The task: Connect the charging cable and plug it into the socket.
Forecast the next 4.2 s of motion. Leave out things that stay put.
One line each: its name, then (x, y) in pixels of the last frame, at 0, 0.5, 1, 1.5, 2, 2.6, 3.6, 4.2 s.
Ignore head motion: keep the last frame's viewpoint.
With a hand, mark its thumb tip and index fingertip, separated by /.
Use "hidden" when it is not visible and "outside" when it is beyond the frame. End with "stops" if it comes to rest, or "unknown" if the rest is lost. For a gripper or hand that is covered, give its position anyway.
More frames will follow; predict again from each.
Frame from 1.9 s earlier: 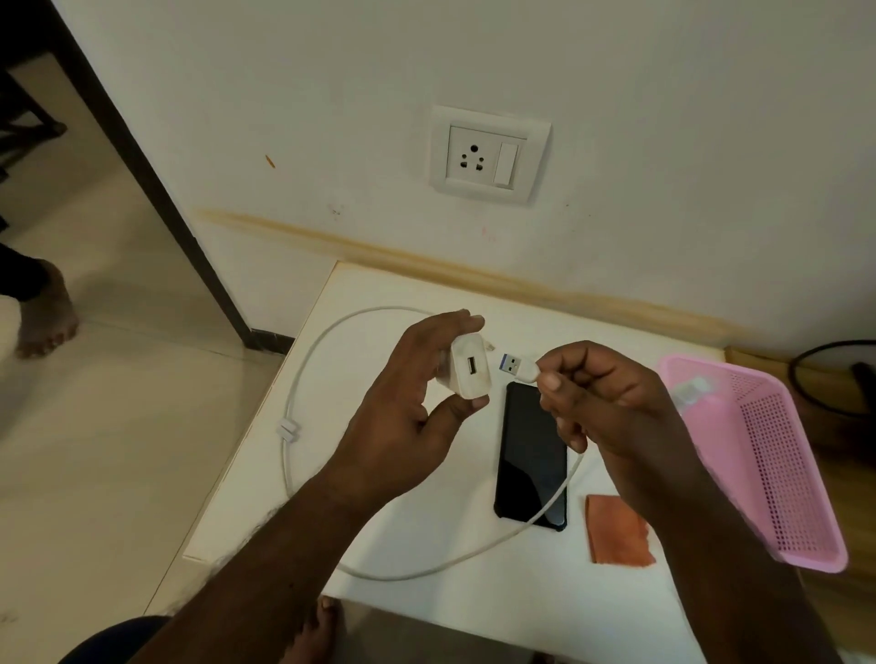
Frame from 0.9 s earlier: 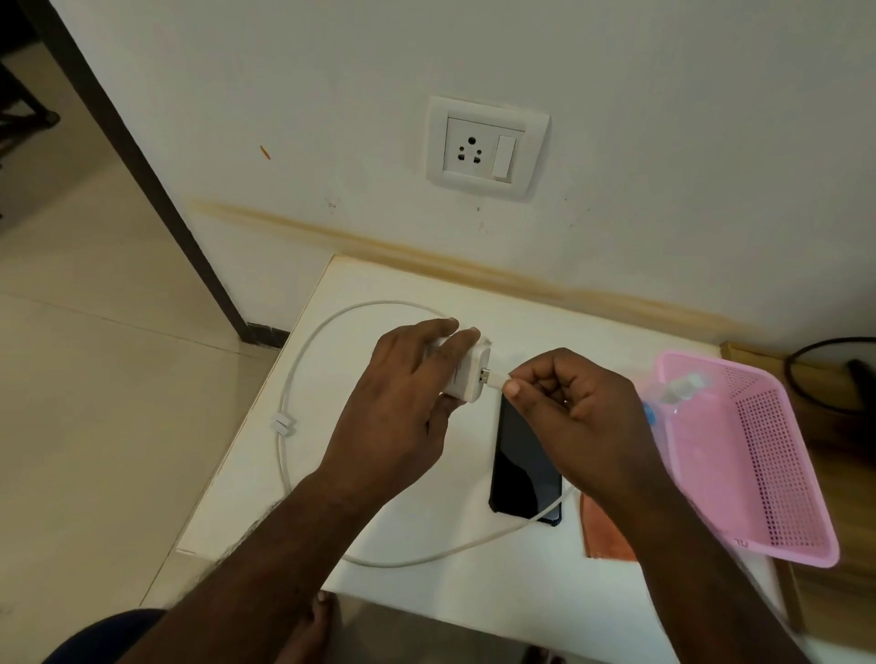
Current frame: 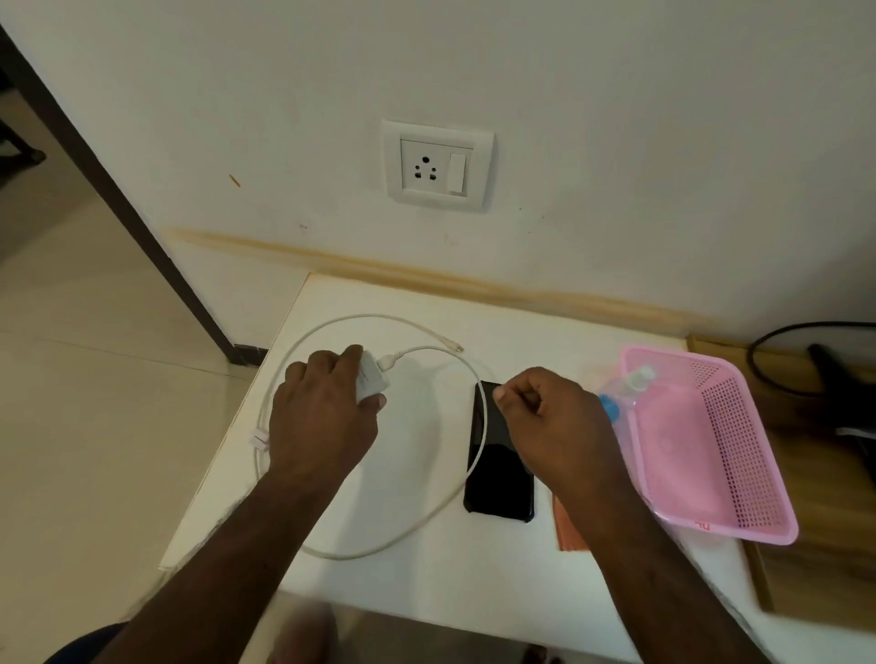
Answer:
white charger adapter: (368, 378) (376, 395) (370, 398) (364, 400) (364, 400) (364, 400) hidden hidden
white charging cable: (342, 556) (342, 555) (336, 555) (327, 557) (290, 648) outside outside outside
black smartphone: (498, 455) (498, 455) (498, 455) (501, 450) (502, 444) (499, 442) (491, 400) (526, 351)
left hand: (375, 398)/(353, 352) (382, 414)/(358, 377) (398, 345)/(395, 332) (393, 318)/(395, 321) (239, 325)/(251, 309) (307, 362)/(319, 355) (366, 388)/(385, 394) (421, 398)/(430, 425)
right hand: (502, 385)/(509, 402) (493, 415)/(509, 416) (534, 444)/(539, 446) (496, 478)/(527, 464) (450, 483)/(533, 434) (447, 480)/(535, 436) (472, 414)/(478, 394) (517, 366)/(517, 344)

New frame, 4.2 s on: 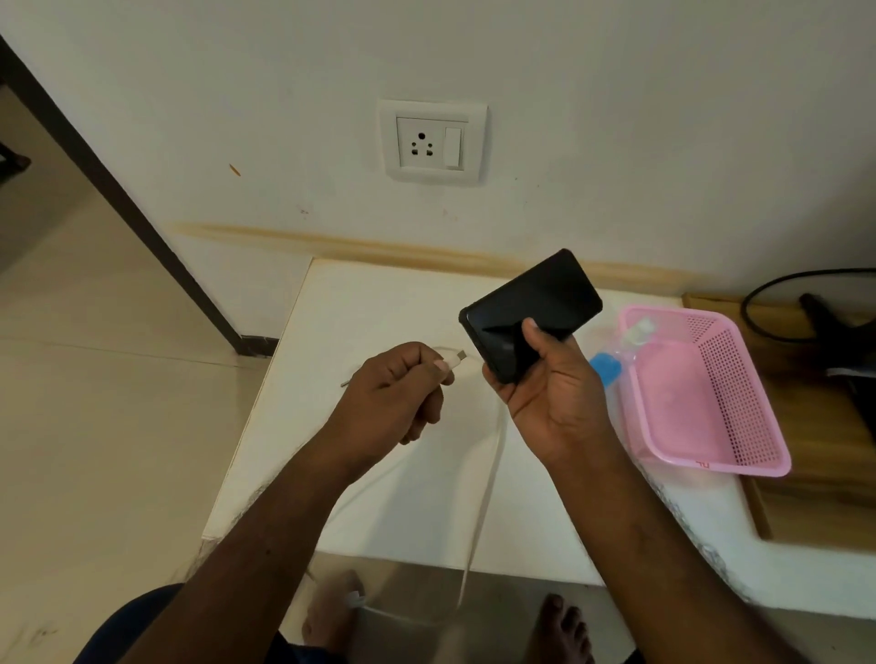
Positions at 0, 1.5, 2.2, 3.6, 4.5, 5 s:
white charger adapter: hidden hidden hidden hidden (377, 377) (451, 270)
white charging cable: (404, 617) (407, 599) (408, 595) (469, 586) (458, 612) (476, 591)
black smartphone: (531, 312) (506, 309) (488, 331) (468, 330) (305, 311) (326, 320)
left hand: (436, 361)/(446, 385) (432, 362)/(446, 384) (425, 340)/(462, 376) (478, 404)/(425, 334) (344, 341)/(281, 348) (358, 357)/(297, 358)
right hand: (523, 326)/(521, 307) (520, 330)/(512, 308) (514, 336)/(490, 325) (476, 341)/(461, 320) (384, 402)/(365, 343) (436, 293)/(453, 248)

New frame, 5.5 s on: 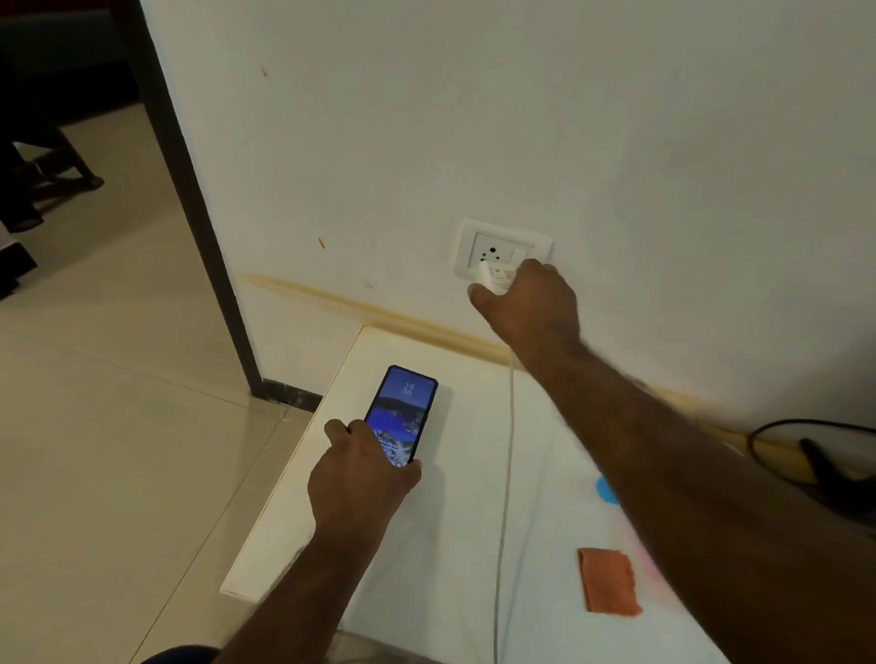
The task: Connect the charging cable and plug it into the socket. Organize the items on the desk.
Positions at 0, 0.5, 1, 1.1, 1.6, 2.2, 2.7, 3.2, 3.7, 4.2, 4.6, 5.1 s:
white charger adapter: (497, 277) (486, 277) (480, 273) (479, 269) (480, 258) (487, 278) stops
white charging cable: (500, 575) (479, 551) (473, 551) (468, 551) (460, 535) (472, 488) stops
black smartphone: (398, 418) (399, 433) (400, 441) (400, 441) (399, 443) (401, 448) (400, 447) (398, 458) stops
orange cloth: (608, 582) (608, 582) (608, 582) (608, 582) (608, 582) (608, 582) (608, 582) (608, 582) (608, 582) (608, 582) (589, 580) (699, 569)
left hand: (420, 458)/(363, 438) (423, 464)/(367, 445) (428, 478)/(370, 447) (428, 479)/(368, 447) (427, 480)/(367, 449) (430, 492)/(366, 455) (431, 488)/(366, 452) (421, 452)/(368, 435) (533, 494)/(513, 452) (569, 595)/(559, 513) (563, 588)/(553, 509) (560, 573)/(545, 498)
right hand: (476, 282)/(516, 280) (465, 282)/(511, 280) (461, 280)/(509, 275) (461, 275)/(507, 273) (460, 269)/(501, 264) (533, 265)/(548, 288) (509, 273)/(534, 283) (519, 290)/(532, 296) (593, 477)/(605, 488) (619, 561)/(622, 539) (592, 577)/(596, 541) (711, 549)/(704, 550)

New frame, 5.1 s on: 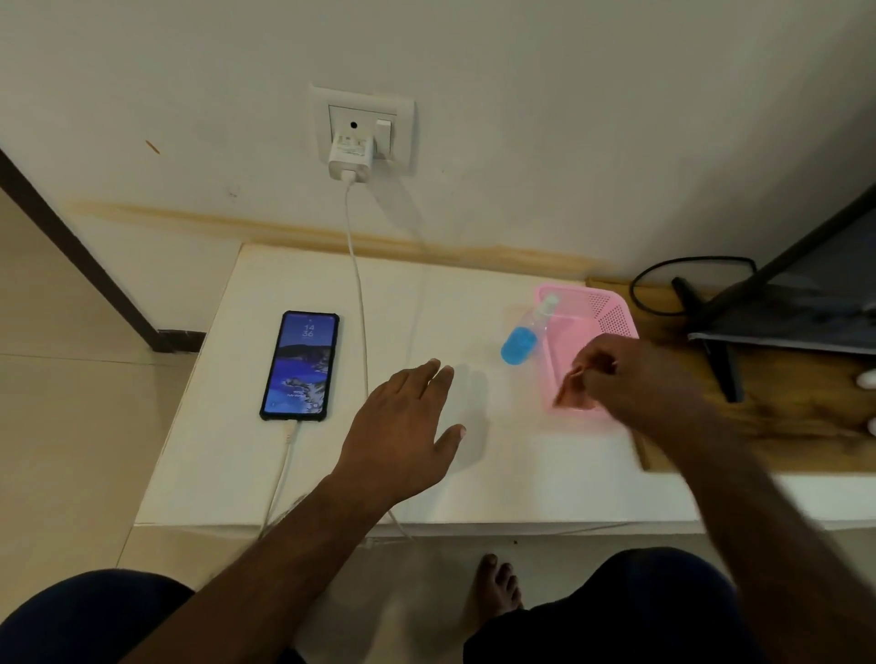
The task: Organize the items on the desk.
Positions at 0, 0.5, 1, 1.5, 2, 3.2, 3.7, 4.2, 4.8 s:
orange cloth: (574, 390) (604, 338) (581, 337) (587, 329) (589, 343) hidden hidden (584, 329) (584, 329)
small spray bottle with blue liquid: (528, 333) (528, 333) (528, 333) (528, 333) (528, 333) (528, 333) (538, 308) (577, 282) (573, 259)
left hand: (460, 423)/(443, 366) (463, 424)/(444, 372) (467, 424)/(446, 376) (465, 420)/(443, 375) (462, 420)/(439, 376) (463, 410)/(431, 344) (467, 409)/(437, 340) stops
right hand: (583, 373)/(577, 374) (611, 344)/(601, 332) (580, 317)/(581, 312) (597, 317)/(589, 316) (595, 326)/(583, 328) (526, 350)/(544, 314) (537, 305)/(552, 300) (577, 292)/(588, 279) (576, 320)/(594, 301)

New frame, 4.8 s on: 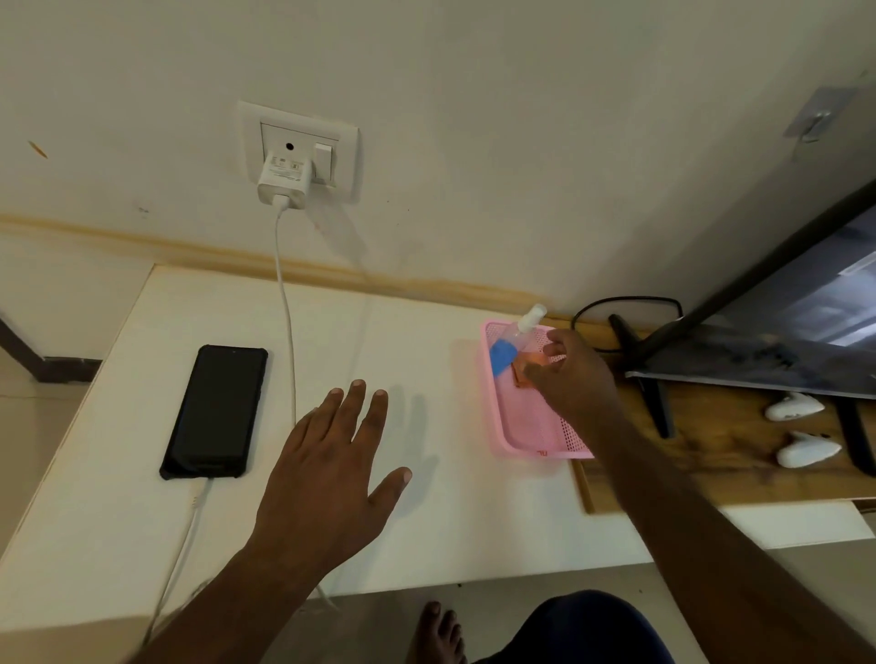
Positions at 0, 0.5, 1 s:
pink plastic basket: (535, 392) (534, 383) (522, 346)
right hand: (522, 361)/(539, 341) (542, 467)/(534, 446) (527, 408)/(519, 391)

